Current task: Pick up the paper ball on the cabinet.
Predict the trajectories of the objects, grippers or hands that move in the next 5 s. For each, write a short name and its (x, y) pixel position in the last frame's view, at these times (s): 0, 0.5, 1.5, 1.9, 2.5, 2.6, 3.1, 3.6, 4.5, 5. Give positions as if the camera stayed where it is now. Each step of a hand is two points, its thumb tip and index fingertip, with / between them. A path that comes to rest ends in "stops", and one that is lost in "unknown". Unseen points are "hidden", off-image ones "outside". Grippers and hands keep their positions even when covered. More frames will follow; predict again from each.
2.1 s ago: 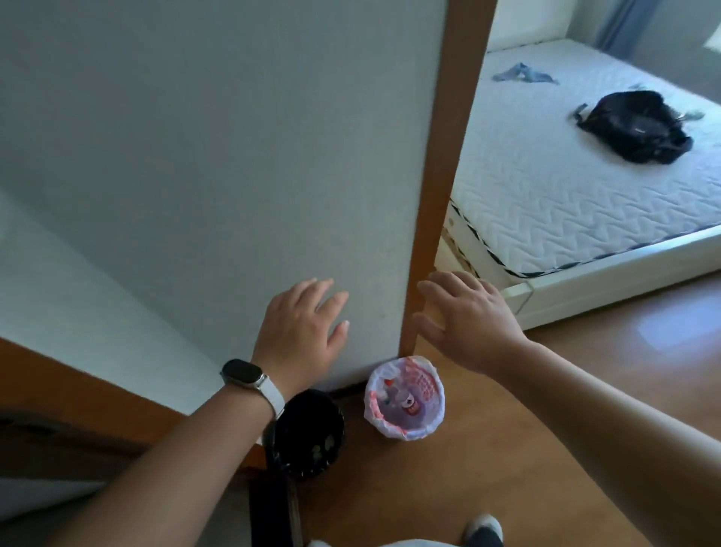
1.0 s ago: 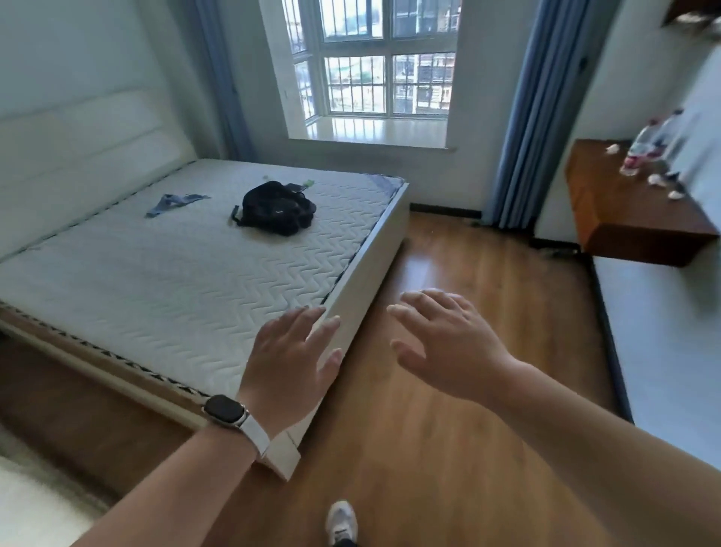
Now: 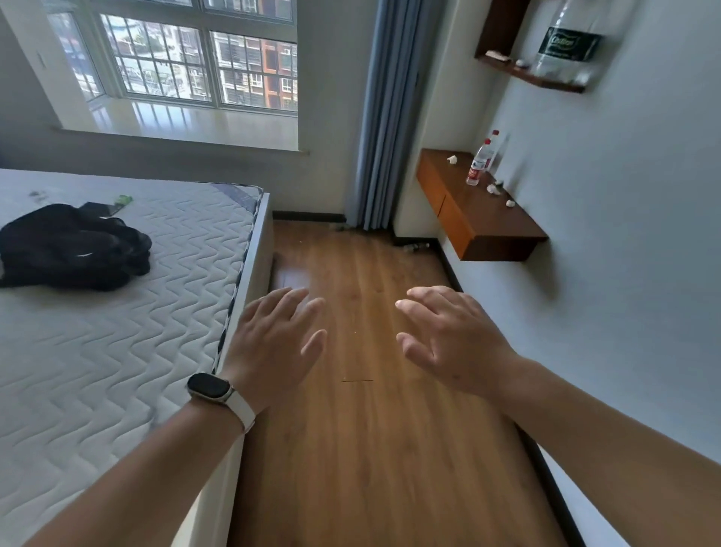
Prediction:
left hand: (318, 333)/(315, 307) (362, 281)/(357, 264) (421, 193)/(420, 183) (401, 160)/(403, 154) (428, 151)/(431, 146) (436, 152)/(439, 147) (484, 157)/(487, 154) (492, 170)/(496, 170) (491, 189)/(498, 189) (491, 188)/(492, 189)
right hand: (404, 335)/(402, 307) (418, 279)/(414, 265) (458, 193)/(458, 192) (433, 157)/(438, 159) (453, 156)/(458, 160) (459, 155)/(463, 159) (499, 163)/(503, 165) (506, 176)/(510, 180) (508, 201)/(509, 199) (502, 200)/(503, 201)

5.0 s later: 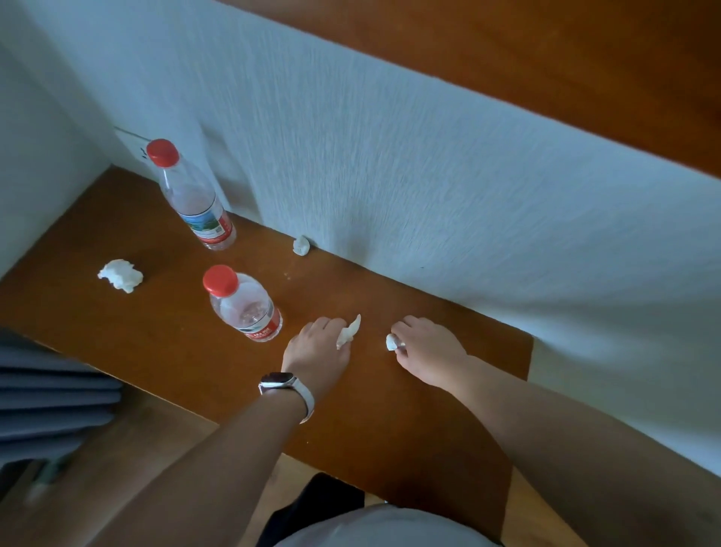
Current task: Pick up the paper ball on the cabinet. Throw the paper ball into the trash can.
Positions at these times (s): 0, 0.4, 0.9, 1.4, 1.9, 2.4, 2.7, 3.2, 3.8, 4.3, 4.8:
crumpled white paper ball with a pointed tip: (347, 333) (384, 331) (586, 418) outside outside outside outside outside hidden hidden hidden
small white paper ball: (393, 342) (444, 348) (644, 471) outside outside outside outside outside hidden hidden hidden
left hand: (345, 335)/(344, 326) (391, 339)/(384, 321) (604, 438)/(594, 411) outside outside outside outside outside unknown
right hand: (397, 345)/(395, 334) (450, 355)/(448, 345) (660, 495)/(661, 477) outside outside outside outside outside unknown

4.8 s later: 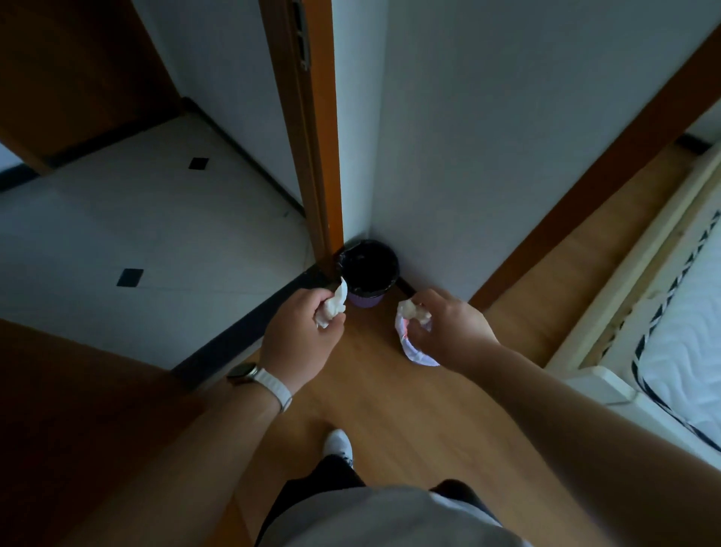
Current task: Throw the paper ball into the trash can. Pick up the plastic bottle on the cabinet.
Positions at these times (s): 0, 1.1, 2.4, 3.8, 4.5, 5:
crumpled white paper ball with a pointed tip: (332, 306) (354, 212) (370, 247) hidden hidden hidden
small white paper ball: (412, 312) (395, 225) hidden hidden hidden hidden
left hand: (341, 316)/(335, 304) (359, 216)/(356, 212) (363, 251)/(361, 244) (387, 204)/(395, 193) (709, 319)/outside outside
right hand: (413, 318)/(411, 302) (394, 225)/(394, 222) (388, 256)/(390, 251) (431, 221)/(444, 206) outside outside

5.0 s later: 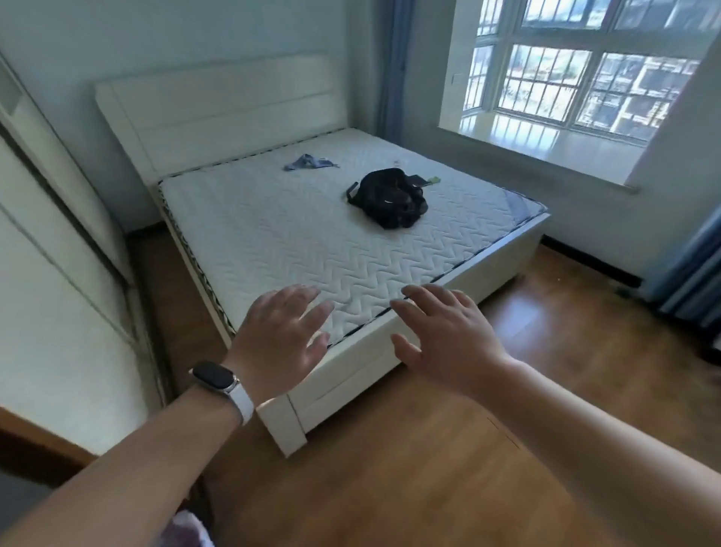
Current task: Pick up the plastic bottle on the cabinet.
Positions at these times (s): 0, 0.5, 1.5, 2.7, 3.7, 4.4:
left hand: (321, 336)/(323, 309) (401, 273)/(406, 257) (569, 236)/(582, 226) outside outside outside
right hand: (399, 337)/(401, 308) (458, 289)/(468, 270) (631, 247)/(647, 248) outside outside outside

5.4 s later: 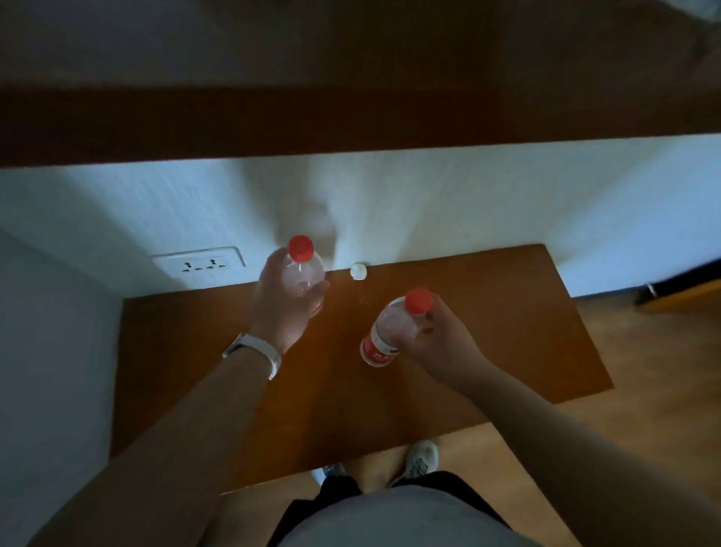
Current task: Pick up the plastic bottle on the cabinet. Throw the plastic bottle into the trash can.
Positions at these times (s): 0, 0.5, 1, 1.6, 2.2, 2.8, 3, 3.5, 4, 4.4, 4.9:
plastic bottle with blue landscape label: (303, 274) (416, 293) (691, 400) outside outside outside outside outside outside outside outside
plastic bottle with red and white label: (393, 328) (483, 337) outside outside outside outside outside outside outside outside outside
left hand: (328, 280)/(299, 250) (445, 299)/(420, 255) outside outside outside outside outside outside outside outside outside
right hand: (386, 328)/(398, 303) (493, 338)/(507, 313) outside outside outside outside outside outside outside outside outside

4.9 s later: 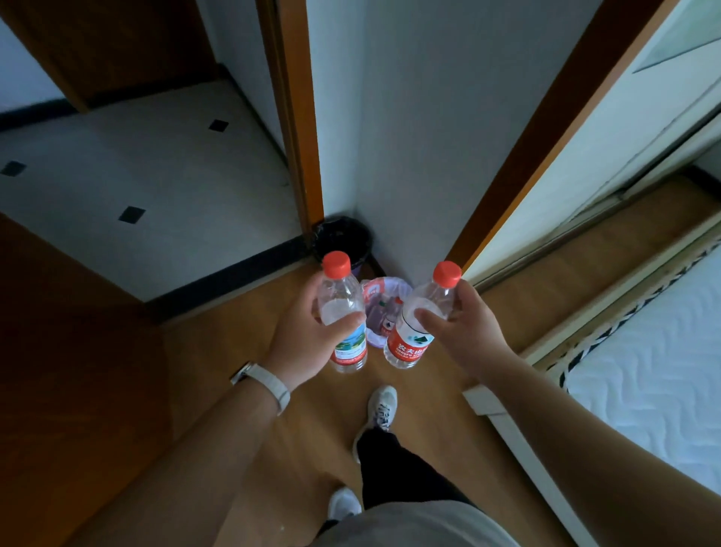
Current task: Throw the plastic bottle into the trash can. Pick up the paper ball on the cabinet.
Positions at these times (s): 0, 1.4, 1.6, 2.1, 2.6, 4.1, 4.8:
plastic bottle with blue landscape label: (342, 314) (372, 263) (377, 283) (380, 295) (380, 295) (380, 295) hidden
plastic bottle with red and white label: (420, 317) (402, 284) (401, 302) (391, 311) (391, 311) (391, 311) hidden
left hand: (362, 316)/(347, 279) (377, 268)/(372, 257) (382, 289)/(378, 277) (378, 303)/(379, 295) (380, 262)/(386, 252) (648, 228)/(681, 206) outside
right hand: (417, 308)/(434, 287) (397, 272)/(412, 267) (395, 291)/(408, 288) (394, 309)/(410, 305) (401, 270)/(411, 263) outside unknown

